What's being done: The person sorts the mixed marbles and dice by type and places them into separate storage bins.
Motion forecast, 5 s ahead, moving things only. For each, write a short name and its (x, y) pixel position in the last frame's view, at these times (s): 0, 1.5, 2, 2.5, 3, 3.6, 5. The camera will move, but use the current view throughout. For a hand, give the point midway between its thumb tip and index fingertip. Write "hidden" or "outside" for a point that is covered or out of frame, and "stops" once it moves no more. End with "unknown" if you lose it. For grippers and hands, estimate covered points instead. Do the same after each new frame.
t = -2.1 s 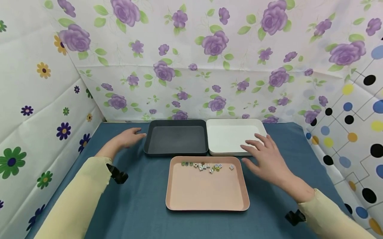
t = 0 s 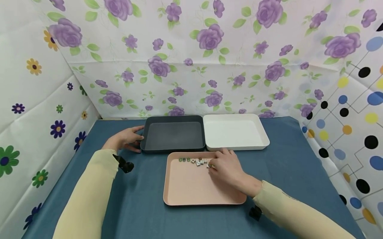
small white die: (208, 166) (208, 176) (211, 173) (226, 149) (238, 130) (241, 132) (241, 137)
right hand: (207, 165) (207, 175) (210, 173) (225, 149) (238, 131) stops

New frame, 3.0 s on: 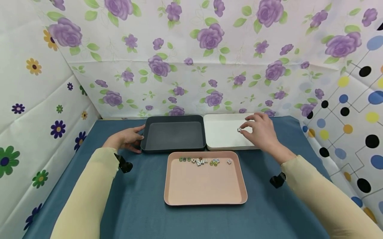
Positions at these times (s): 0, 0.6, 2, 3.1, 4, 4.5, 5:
right hand: (238, 131) (240, 133) (240, 132) (227, 144) (220, 158) (219, 160) (217, 161)

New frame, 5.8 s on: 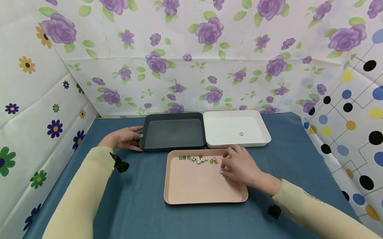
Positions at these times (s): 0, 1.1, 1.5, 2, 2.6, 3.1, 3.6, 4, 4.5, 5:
small white die: (221, 171) (222, 171) (231, 149) (245, 130) (247, 128) (246, 134) stops
right hand: (220, 168) (220, 170) (231, 150) (243, 132) (245, 130) (244, 133) (244, 134) (244, 133) (243, 132) (244, 129)

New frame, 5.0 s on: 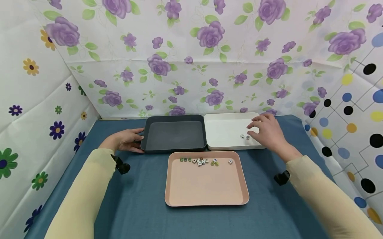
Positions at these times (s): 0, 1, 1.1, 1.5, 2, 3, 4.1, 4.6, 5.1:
small white die: (230, 162) (230, 162) (230, 162) (230, 162) (230, 163) (228, 171) (234, 151) (245, 136) (251, 129)
right hand: (245, 131) (230, 154) (229, 156) (228, 160) (229, 160) (226, 169) (233, 151) (244, 137) (251, 131)

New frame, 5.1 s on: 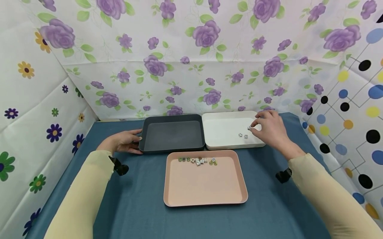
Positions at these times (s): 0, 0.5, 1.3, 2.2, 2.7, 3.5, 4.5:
right hand: (248, 130) (245, 130) (243, 131) (244, 126) (240, 126) (227, 131) (217, 148)

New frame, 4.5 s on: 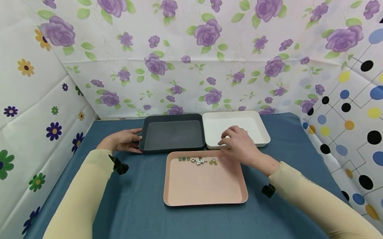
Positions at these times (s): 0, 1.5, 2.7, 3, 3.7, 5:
yellow glass marble: (215, 163) hidden (216, 146) (217, 138) (212, 130) hidden
right hand: (217, 148) (212, 163) (215, 145) (216, 137) (210, 130) (198, 136)

